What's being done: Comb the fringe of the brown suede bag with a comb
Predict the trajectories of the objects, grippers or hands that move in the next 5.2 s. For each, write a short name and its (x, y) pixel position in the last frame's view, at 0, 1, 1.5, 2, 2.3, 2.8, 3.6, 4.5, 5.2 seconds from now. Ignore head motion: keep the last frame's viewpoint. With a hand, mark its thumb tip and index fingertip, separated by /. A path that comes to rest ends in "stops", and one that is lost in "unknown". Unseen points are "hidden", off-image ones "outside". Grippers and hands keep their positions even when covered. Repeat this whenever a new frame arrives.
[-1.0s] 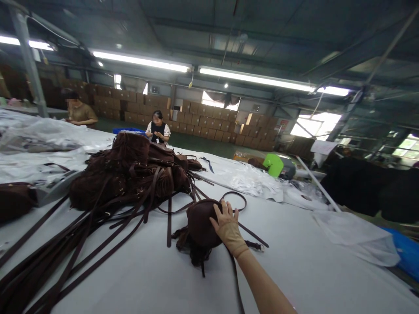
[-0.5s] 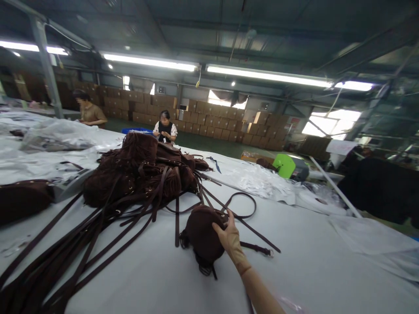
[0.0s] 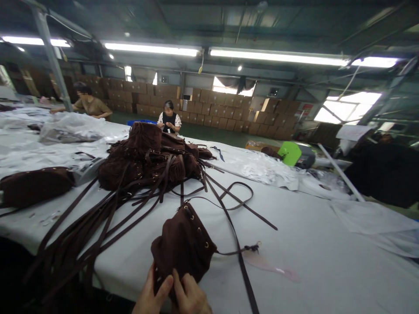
brown suede fringed bag: (183, 249) (161, 249) (172, 229) (174, 261) (168, 271) (190, 259) (194, 268) (196, 261) (191, 255)
pale pink plastic comb: (270, 266) (265, 286) (263, 270) (260, 244) (258, 226) (226, 234) hidden (211, 238) (191, 226)
left hand: (167, 271)/(160, 258) (191, 255)/(197, 239) (167, 192)/(167, 199) (169, 209)/(167, 217) (203, 215)/(197, 219) (166, 255)/(152, 239) (188, 233)/(190, 237) (169, 243)/(171, 250) (171, 254)/(172, 252)
right hand: (179, 293)/(170, 269) (277, 290)/(265, 274) unknown

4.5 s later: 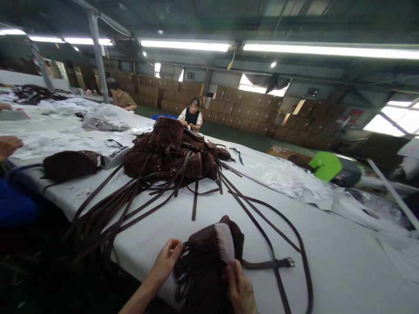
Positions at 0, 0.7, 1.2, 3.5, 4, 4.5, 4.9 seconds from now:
brown suede fringed bag: (206, 266) (201, 257) (204, 257) (194, 251) (192, 247) (192, 235) (192, 231)
pale pink plastic comb: (226, 247) (206, 230) (208, 232) hidden (220, 231) (189, 230) (179, 227)
left hand: (182, 241)/(182, 247) (182, 252)/(182, 250) (197, 260)/(194, 259) (185, 226)/(187, 218) (194, 216)/(193, 221) (184, 212)/(188, 206) (190, 240)/(191, 234)
right hand: (229, 266)/(225, 264) (216, 242)/(211, 242) (217, 245)/(211, 246) unknown

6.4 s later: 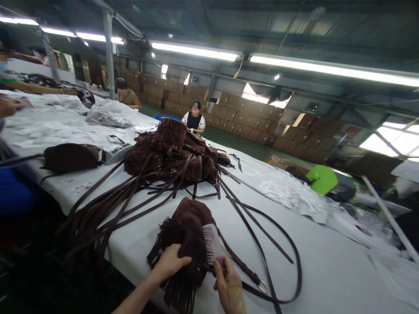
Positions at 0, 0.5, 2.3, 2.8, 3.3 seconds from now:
brown suede fringed bag: (187, 246) (184, 246) (180, 240) (179, 237) (182, 236)
pale pink plastic comb: (213, 247) (197, 240) (198, 249) (184, 235) (206, 271)
left hand: (188, 256)/(187, 251) (182, 249)/(179, 255) (184, 235)/(180, 241) (187, 263)/(181, 246) (192, 260)/(188, 250)
right hand: (215, 257)/(215, 264) (207, 251)/(202, 253) (205, 260)/(201, 258) (193, 240)/(190, 248) (215, 279)/(208, 280)

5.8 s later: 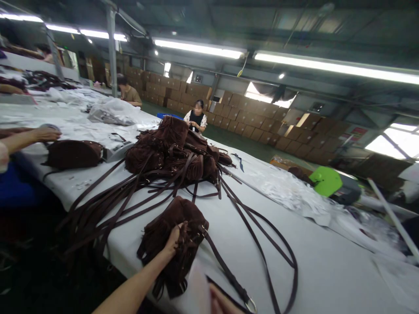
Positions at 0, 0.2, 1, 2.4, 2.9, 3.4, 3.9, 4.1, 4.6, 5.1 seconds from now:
brown suede fringed bag: hidden hidden (175, 241) (176, 243) (177, 242) (178, 241) (196, 263) (202, 267) (205, 269) (205, 262)
pale pink plastic comb: hidden (229, 269) (210, 254) (209, 248) (217, 247) (226, 245) (236, 244) (232, 248) (242, 257) (210, 269)

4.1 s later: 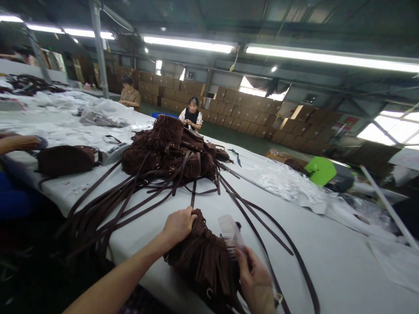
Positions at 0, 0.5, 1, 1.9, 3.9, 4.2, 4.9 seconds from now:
brown suede fringed bag: (204, 259) (208, 261) (207, 254) (210, 254) (209, 253) (204, 250) (199, 243)
pale pink plastic comb: (232, 239) (243, 246) (212, 260) (207, 252) (199, 261) (202, 254) (207, 243)
left hand: (195, 214)/(192, 217) (204, 216)/(202, 220) (194, 215)/(192, 227) (180, 242)/(182, 244) (197, 223)/(199, 226) (203, 225)/(201, 230) (185, 250)/(179, 261)
right hand: (237, 249)/(234, 247) (247, 256)/(246, 258) (215, 274)/(210, 281) (212, 262)/(209, 269) (201, 276)/(195, 259) unknown

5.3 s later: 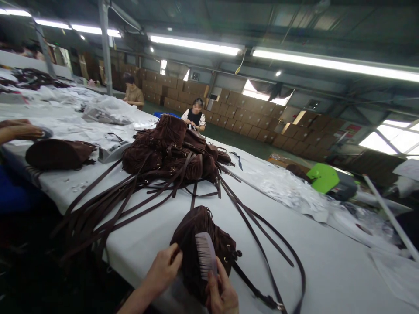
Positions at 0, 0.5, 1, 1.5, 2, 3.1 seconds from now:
brown suede fringed bag: (202, 249) (210, 249) (205, 253) (203, 253) (206, 254) (211, 256)
pale pink plastic comb: (207, 256) (186, 249) (154, 305) (224, 273) (225, 284) (214, 284)
left hand: (180, 249)/(180, 258) (173, 243)/(174, 244) (179, 214)/(179, 230) (196, 285)/(187, 278) (213, 281)/(203, 301) (233, 261)/(225, 264)
right hand: (212, 268)/(214, 255) (191, 250)/(186, 243) (193, 292)/(183, 295) (227, 281)/(220, 282) (234, 301)/(227, 299) (223, 283)/(211, 276)

